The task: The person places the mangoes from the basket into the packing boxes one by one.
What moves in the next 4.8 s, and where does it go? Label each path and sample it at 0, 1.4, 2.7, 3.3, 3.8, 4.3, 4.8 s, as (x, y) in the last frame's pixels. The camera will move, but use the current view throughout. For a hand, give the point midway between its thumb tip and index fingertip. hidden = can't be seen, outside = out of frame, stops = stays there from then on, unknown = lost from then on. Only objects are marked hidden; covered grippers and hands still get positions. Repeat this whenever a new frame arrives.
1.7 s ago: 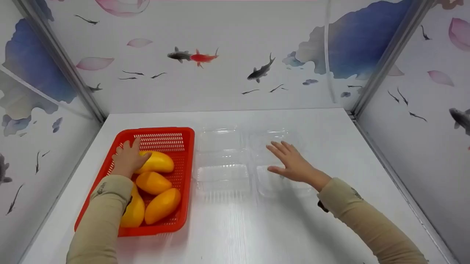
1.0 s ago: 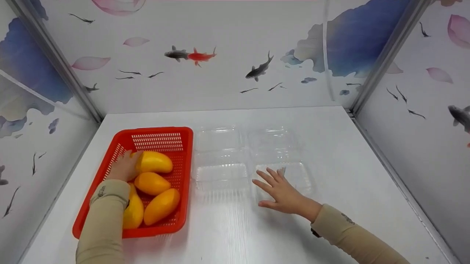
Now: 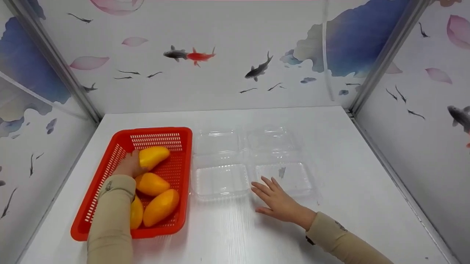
long yellow mango: (151, 158) (146, 148) (228, 162) (232, 171) (232, 173) (232, 173) (231, 176)
left hand: (150, 160) (146, 150) (230, 163) (233, 171) (234, 173) (234, 174) (232, 160)

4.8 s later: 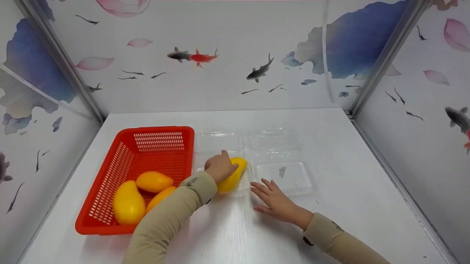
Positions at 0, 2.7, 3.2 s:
small orange mango: (154, 182) (157, 169) (163, 155)
left hand: (233, 159) (163, 169) (170, 157)

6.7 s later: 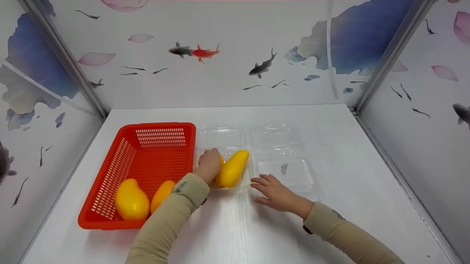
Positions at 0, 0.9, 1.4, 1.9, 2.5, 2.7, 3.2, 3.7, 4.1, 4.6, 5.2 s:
clear plastic clamshell box: (223, 164) (221, 163) (225, 164) (227, 161) (230, 161) (230, 160) (231, 156) (231, 157) (232, 163) stops
left hand: (223, 163) (217, 176) (218, 178) (215, 177) (217, 175) (217, 175) (218, 174) (214, 170) (203, 159) (207, 160) (209, 170)
right hand: (255, 193) (251, 185) (253, 176) (256, 147) (257, 136) (260, 134) (264, 127) (263, 129) (265, 143) (266, 167) (266, 175)

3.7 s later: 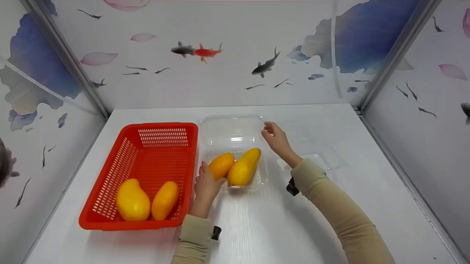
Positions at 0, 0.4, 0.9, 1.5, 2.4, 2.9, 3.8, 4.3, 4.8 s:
left hand: (217, 171) (205, 160) (210, 160) (211, 170) (205, 172) (208, 173) unknown
right hand: (266, 129) (269, 144) (270, 168) (270, 176) (269, 179) (269, 177) (269, 176) (270, 176) (277, 174)

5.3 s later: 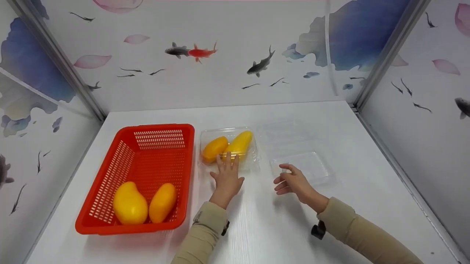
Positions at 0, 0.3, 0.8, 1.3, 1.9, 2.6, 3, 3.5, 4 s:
long yellow mango: (238, 147) (236, 139) (231, 130) stops
small orange mango: (214, 149) (213, 142) (209, 133) stops
clear plastic clamshell box: (229, 150) (227, 142) (221, 133) stops
clear plastic clamshell box: (294, 155) (294, 155) (292, 155) (291, 155) (291, 160) (289, 185) (290, 192) (281, 186) (261, 174)
left hand: (245, 167) (241, 156) (235, 146) (231, 144) (239, 150) (260, 164) (262, 167) (253, 159) (235, 150)
right hand: (283, 171) (290, 169) (317, 151) (331, 151) (331, 160) (333, 186) (332, 191) (319, 188) (297, 178)

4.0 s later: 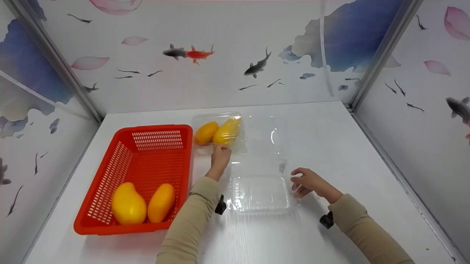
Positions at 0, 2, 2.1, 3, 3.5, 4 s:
oblong orange mango: (161, 202) hidden (161, 203) (163, 200) (159, 182) (170, 166)
clear plastic clamshell box: (258, 174) (227, 173) stops
right hand: (294, 177) (261, 179) stops

